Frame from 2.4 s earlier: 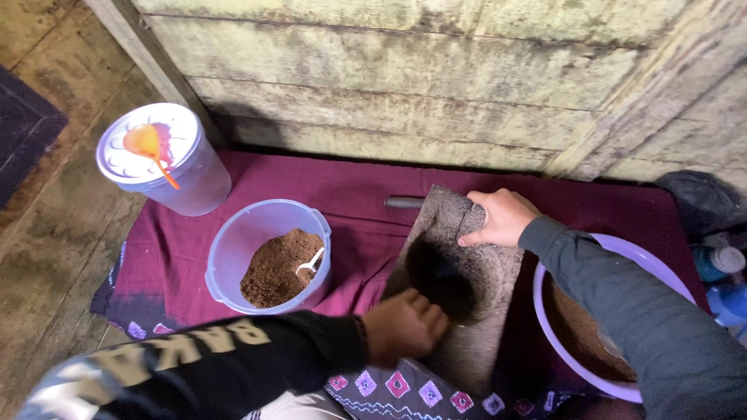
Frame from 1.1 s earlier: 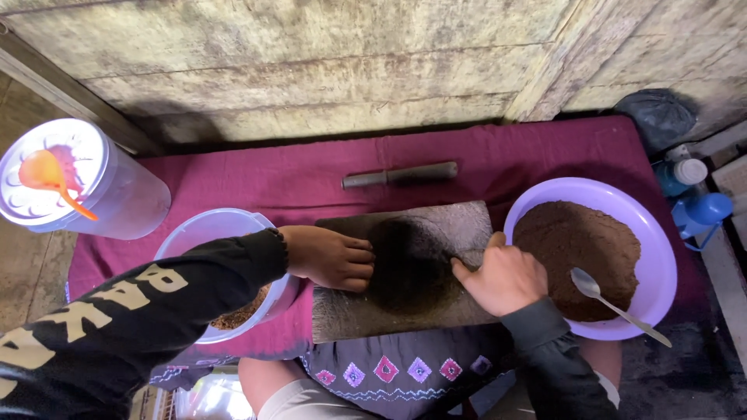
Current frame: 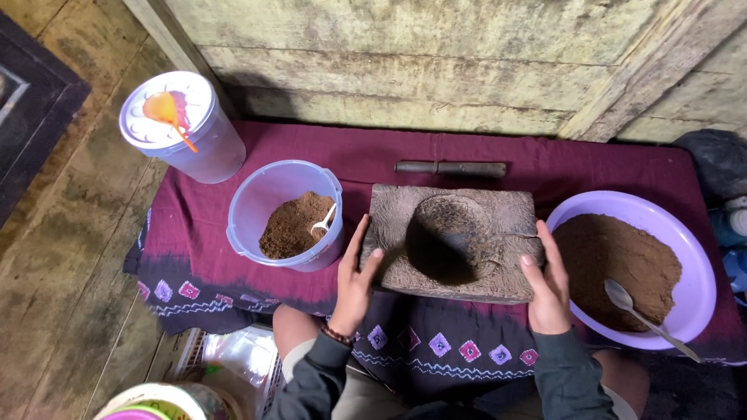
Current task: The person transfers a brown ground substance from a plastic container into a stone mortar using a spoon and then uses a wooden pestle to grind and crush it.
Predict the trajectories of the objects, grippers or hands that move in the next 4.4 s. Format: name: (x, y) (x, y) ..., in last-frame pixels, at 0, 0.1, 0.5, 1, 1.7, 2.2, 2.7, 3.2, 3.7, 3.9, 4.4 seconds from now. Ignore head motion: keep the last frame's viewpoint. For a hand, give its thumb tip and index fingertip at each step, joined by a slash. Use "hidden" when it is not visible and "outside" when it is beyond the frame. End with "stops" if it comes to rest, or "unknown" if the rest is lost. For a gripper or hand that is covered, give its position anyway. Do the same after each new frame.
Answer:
open blue plastic bucket of brown powder: (287, 216) (287, 216) (287, 216) (291, 216) (305, 220) (318, 236) stops
white plastic spoon: (324, 220) (324, 220) (324, 220) (324, 220) (332, 227) (340, 239) (330, 238) (324, 220) (314, 202) (319, 216) (333, 240)
left hand: (381, 250)/(365, 217) (379, 255)/(365, 221) (343, 266)/(352, 242) (284, 241)/(259, 233) (304, 273)/(251, 248) (312, 287)/(266, 261) (308, 290)/(260, 264) (307, 287)/(263, 264) (307, 287)/(262, 260) (309, 284)/(260, 263) (305, 282)/(251, 260)
right hand: (520, 254)/(541, 221) (528, 259)/(543, 223) (534, 262)/(543, 230) (531, 269)/(543, 236) (530, 273)/(547, 237) (493, 263)/(504, 235) (342, 260)/(342, 245) (341, 223)/(334, 217) (322, 212)/(326, 203) (328, 219)/(332, 217) (343, 244)/(346, 242)

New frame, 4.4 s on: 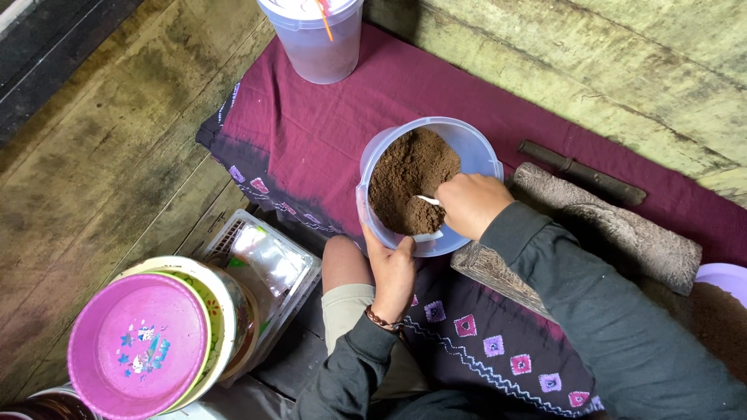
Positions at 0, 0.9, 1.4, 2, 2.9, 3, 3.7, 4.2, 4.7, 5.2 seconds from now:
white plastic spoon: (432, 201) (431, 190) (431, 184) (449, 180) (394, 184) (413, 175) (417, 179) (441, 227) (432, 147) (433, 170)
left hand: (408, 240)/(356, 191) (413, 239)/(357, 187) (413, 235)/(358, 181) (416, 234)/(360, 182) (407, 230)/(350, 184) (407, 232)/(352, 189) (415, 236)/(361, 191) (418, 239)/(362, 189) (422, 238)/(362, 195) (420, 232)/(362, 188)
right hand: (450, 211)/(451, 210) (431, 207)/(439, 206) (444, 178)/(442, 186) (462, 181)/(465, 183) (418, 182)/(406, 180) (436, 175)/(430, 173) (444, 173)/(442, 175) (465, 213)/(460, 222) (457, 153)/(457, 156) (454, 182)/(459, 197)

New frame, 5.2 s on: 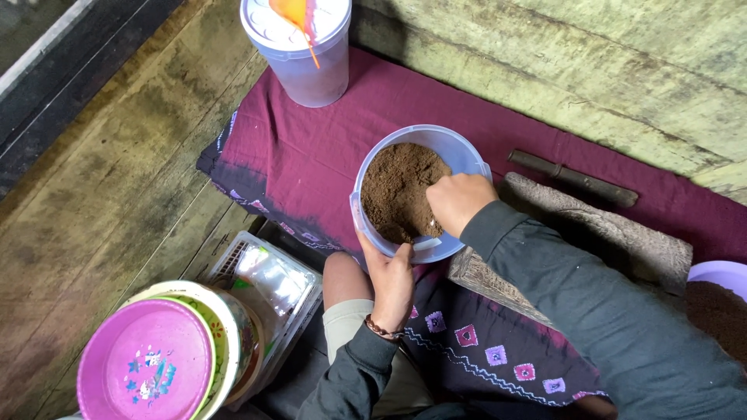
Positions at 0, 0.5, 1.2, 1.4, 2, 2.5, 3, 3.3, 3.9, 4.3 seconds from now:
open blue plastic bucket of brown powder: (421, 195) (422, 193) (420, 191) (420, 192) (423, 193) (415, 190) (406, 197) (404, 215) (402, 183) (407, 183)
white plastic spoon: (421, 185) (423, 206) (451, 193) (469, 194) (597, 250) (592, 247) (591, 264) (578, 270) stops
left hand: (411, 246)/(353, 207) (408, 245)/(350, 203) (412, 236)/(350, 199) (414, 236)/(350, 197) (416, 248)/(365, 195) (408, 249)/(354, 198) (403, 251)/(333, 206) (378, 267)/(355, 206) (355, 200)/(340, 172) (381, 139)/(360, 153)
right hand: (443, 196)/(449, 210) (432, 201)/(430, 214) (469, 187)/(458, 198) (487, 190)/(477, 201) (632, 268)/(612, 270) (629, 282)/(616, 253) (626, 295)/(612, 273) (612, 301)/(600, 278) stops

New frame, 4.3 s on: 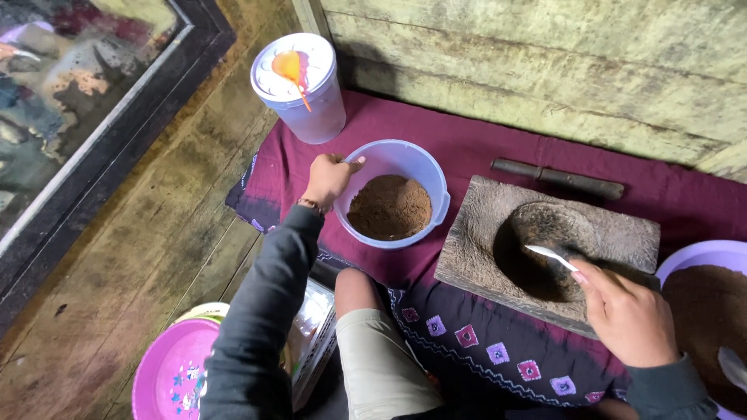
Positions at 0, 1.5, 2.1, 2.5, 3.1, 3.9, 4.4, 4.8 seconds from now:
open blue plastic bucket of brown powder: (390, 195) (353, 174) (355, 175) (368, 165) (380, 183) (386, 231) stops
white plastic spoon: (553, 255) (552, 254) (553, 253) (549, 254) (550, 256) (404, 225) (390, 204) (389, 221)
left hand: (364, 160)/(346, 173) (319, 161)/(308, 163) (323, 182)/(317, 189) (319, 170)/(323, 163) (332, 161)/(325, 178) (332, 225)/(335, 242) stops
right hand: (586, 283)/(575, 263) (583, 281)/(570, 261) (584, 280)/(572, 261) (579, 279)/(568, 261) (579, 283)/(573, 263) (434, 245)/(429, 245) (403, 221)/(403, 208) (405, 246)/(404, 239)

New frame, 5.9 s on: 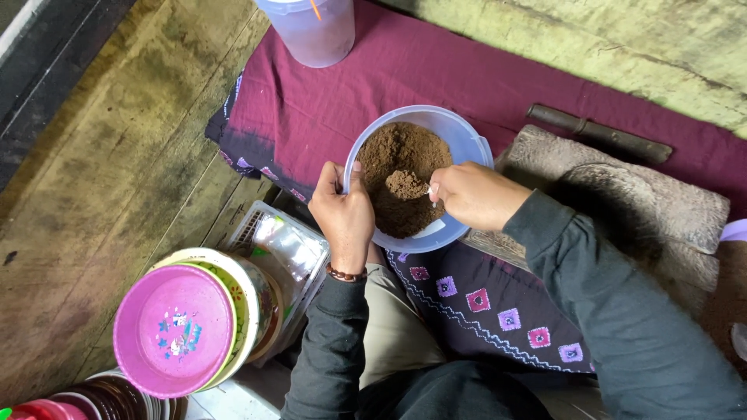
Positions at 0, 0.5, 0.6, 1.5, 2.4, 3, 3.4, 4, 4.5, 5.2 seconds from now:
white plastic spoon: (428, 191) (440, 185) (440, 185) (438, 173) (442, 174) (622, 198) (629, 204) (612, 185) (415, 127) (415, 170)
left hand: (354, 167)/(354, 188) (353, 164)/(356, 180) stops
right hand: (446, 185)/(436, 203) (453, 181)/(445, 199) (453, 181)/(444, 196) (450, 170)/(441, 184) (454, 168)/(447, 187) (645, 195)/(627, 219) (644, 244)/(648, 231) (650, 225)/(646, 208) (437, 142)/(436, 133) (439, 183)/(430, 168)

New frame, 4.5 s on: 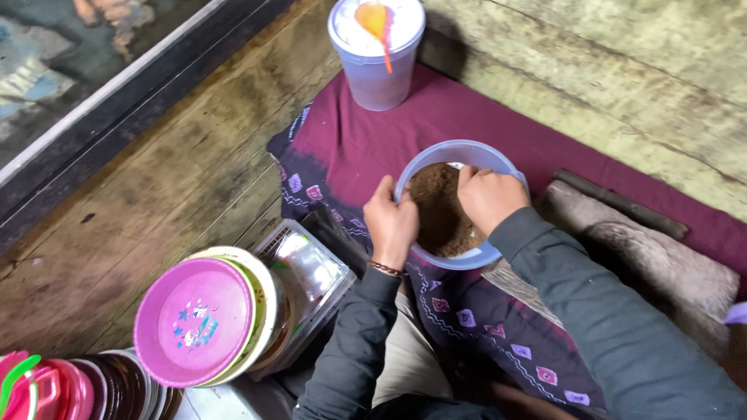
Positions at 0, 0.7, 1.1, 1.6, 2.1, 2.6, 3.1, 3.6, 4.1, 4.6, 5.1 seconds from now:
open blue plastic bucket of brown powder: (460, 204) (460, 205) (461, 206) (460, 205) (458, 205) (459, 203) (458, 202) (450, 199) (446, 197) (449, 196) (445, 162)
white plastic spoon: (459, 167) (450, 206) (456, 225) (464, 203) (475, 210) (479, 208) (542, 208) (644, 268) (637, 273) (636, 262) (616, 268)
left hand: (405, 187)/(403, 196) (403, 190)/(402, 200) (405, 188)/(403, 199) (407, 186)/(404, 197) (407, 186)/(405, 199) (407, 185)/(404, 197) (408, 184)/(407, 194) (404, 182)/(402, 194) (402, 181)/(398, 193) (406, 178)/(404, 189) (403, 144)/(400, 155)
right hand: (476, 182)/(476, 175) (471, 220)/(463, 206) (464, 227)/(466, 231) (486, 202)/(477, 215) (500, 212)/(488, 222) (502, 212)/(491, 225) (560, 210)/(550, 224) (670, 273)/(653, 284) (653, 300)/(653, 287) (660, 286)/(657, 280) (638, 297)/(636, 289)

